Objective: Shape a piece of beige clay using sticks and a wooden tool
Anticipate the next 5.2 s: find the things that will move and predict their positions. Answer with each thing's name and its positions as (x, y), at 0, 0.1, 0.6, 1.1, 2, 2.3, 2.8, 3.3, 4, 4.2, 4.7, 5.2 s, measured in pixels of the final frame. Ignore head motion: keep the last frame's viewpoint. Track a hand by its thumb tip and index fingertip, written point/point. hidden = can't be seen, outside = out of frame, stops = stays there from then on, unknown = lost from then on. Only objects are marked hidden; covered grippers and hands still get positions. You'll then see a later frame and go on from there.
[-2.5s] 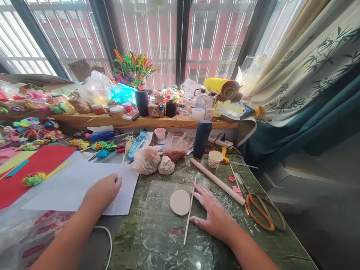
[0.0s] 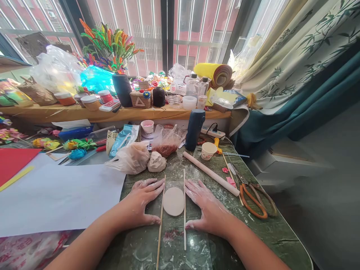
shorter pale wooden stick: (184, 209) (185, 210) (185, 210) (185, 209) (195, 212) (195, 212) (188, 218) (186, 220) stops
long thin wooden stick: (161, 221) (161, 220) (160, 221) (160, 221) (145, 214) (146, 215) (163, 213) stops
left hand: (159, 226)/(168, 185) (159, 226)/(168, 185) (160, 228)/(169, 184) (161, 224)/(168, 183) (148, 201)/(158, 183) (138, 225)/(155, 189) (157, 228)/(165, 187) (160, 227)/(167, 188) (159, 230)/(169, 188) stops
right hand: (186, 233)/(181, 187) (186, 233)/(181, 188) (186, 239)/(182, 186) (185, 233)/(181, 188) (196, 209)/(186, 191) (199, 212)/(187, 193) (188, 234)/(184, 197) (190, 244)/(183, 198) (190, 244)/(183, 198) unknown

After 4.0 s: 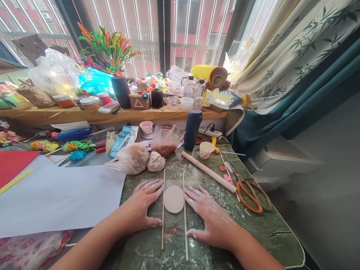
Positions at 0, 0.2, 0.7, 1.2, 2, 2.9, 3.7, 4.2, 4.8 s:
shorter pale wooden stick: (185, 216) (185, 216) (185, 217) (184, 215) hidden (185, 216) (190, 212) (194, 206) (161, 210)
long thin wooden stick: (164, 208) (163, 209) (164, 209) (164, 208) (162, 208) (162, 206) (147, 209) (134, 211) (129, 203)
left hand: (160, 227)/(168, 186) (159, 226)/(167, 186) (159, 227)/(167, 186) (159, 227)/(168, 187) (161, 241)/(169, 186) (161, 233)/(169, 185) (158, 208)/(160, 192) (146, 191)/(147, 194) (160, 189)/(160, 177)

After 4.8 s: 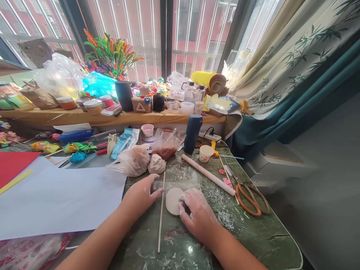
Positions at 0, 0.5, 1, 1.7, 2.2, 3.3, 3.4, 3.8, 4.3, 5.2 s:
shorter pale wooden stick: (162, 211) (165, 211) (161, 211) (156, 209) (148, 211) (163, 220) stops
long thin wooden stick: (131, 204) (127, 197) stops
left hand: (161, 191)/(160, 179) (162, 223)/(170, 183) (163, 225)/(170, 188) (154, 231)/(164, 188) (154, 215)/(155, 192) (163, 218)/(159, 226) (163, 217)/(158, 226) (161, 215)/(162, 205) (158, 223)/(169, 189) (158, 225)/(169, 187)
right hand: (181, 207)/(179, 206) (178, 222)/(173, 199) (179, 220)/(172, 201) (170, 219)/(165, 194) (171, 219)/(165, 194) (172, 218)/(165, 192) (171, 218)/(164, 193) (170, 220)/(163, 194) (171, 220)/(165, 200) (183, 221)/(180, 188)

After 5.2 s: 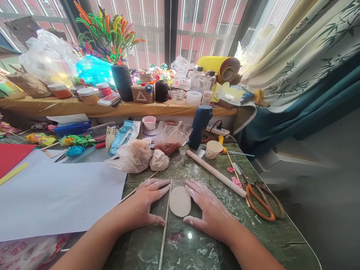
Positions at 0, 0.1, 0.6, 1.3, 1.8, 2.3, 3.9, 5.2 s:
flat beige clay disc: (180, 202) (180, 202) (180, 201) (181, 201) (181, 201) (182, 201) (193, 195) (183, 204)
shorter pale wooden stick: (166, 224) (167, 223) (167, 222) (167, 224) (168, 223) (171, 224) (152, 223) (153, 219)
left hand: (160, 227)/(173, 186) (161, 226)/(173, 187) (163, 225)/(174, 187) (165, 225)/(175, 187) (167, 225)/(176, 188) (168, 226)/(176, 188) (162, 203)/(171, 184) (142, 185)/(140, 185)
right hand: (187, 223)/(185, 187) (186, 221)/(184, 187) (185, 221)/(183, 187) (184, 221)/(183, 187) (184, 221)/(183, 187) (185, 221)/(183, 187) (194, 203)/(190, 179) (181, 221)/(180, 190)

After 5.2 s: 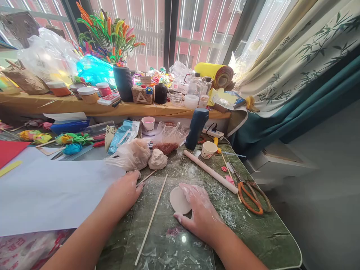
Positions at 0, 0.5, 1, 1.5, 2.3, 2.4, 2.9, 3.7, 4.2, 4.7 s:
long thin wooden stick: (126, 194) (141, 208) (197, 204) (199, 205) (194, 208) stops
left hand: (141, 183)/(139, 183) (156, 186)/(152, 192) (176, 201)/(177, 196) (183, 220)/(198, 199) (184, 219)/(200, 201) (183, 219)/(200, 201) (184, 218)/(199, 201) (181, 214)/(198, 199) (180, 215)/(198, 198) (179, 215)/(195, 198)
right hand: (178, 217)/(178, 187) (190, 196)/(189, 183) (195, 209)/(191, 190) (200, 216)/(195, 188) (195, 229)/(189, 187) (195, 227)/(189, 187) (195, 223)/(188, 188) (193, 224)/(187, 187) (196, 228)/(186, 186) (196, 228)/(186, 187)

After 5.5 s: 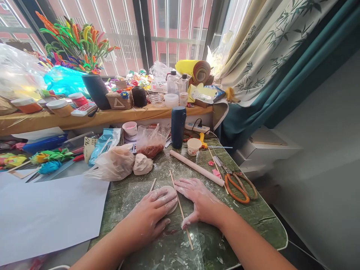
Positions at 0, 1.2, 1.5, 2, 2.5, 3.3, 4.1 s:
shorter pale wooden stick: (138, 224) (138, 224) (135, 222) (161, 217) (189, 210) (184, 214) (183, 215)
long thin wooden stick: (181, 209) (181, 206) (188, 190) stops
left hand: (167, 219)/(183, 201) (162, 210)/(169, 198) (144, 201)/(138, 208) (159, 191)/(153, 206) (170, 214)/(172, 185) (170, 210)/(174, 191) (169, 211)/(177, 203)
right hand: (181, 228)/(173, 187) (183, 215)/(173, 189) (191, 194)/(179, 183) (166, 225)/(165, 199) (192, 211)/(184, 193) (185, 222)/(178, 215) (185, 216)/(179, 210)

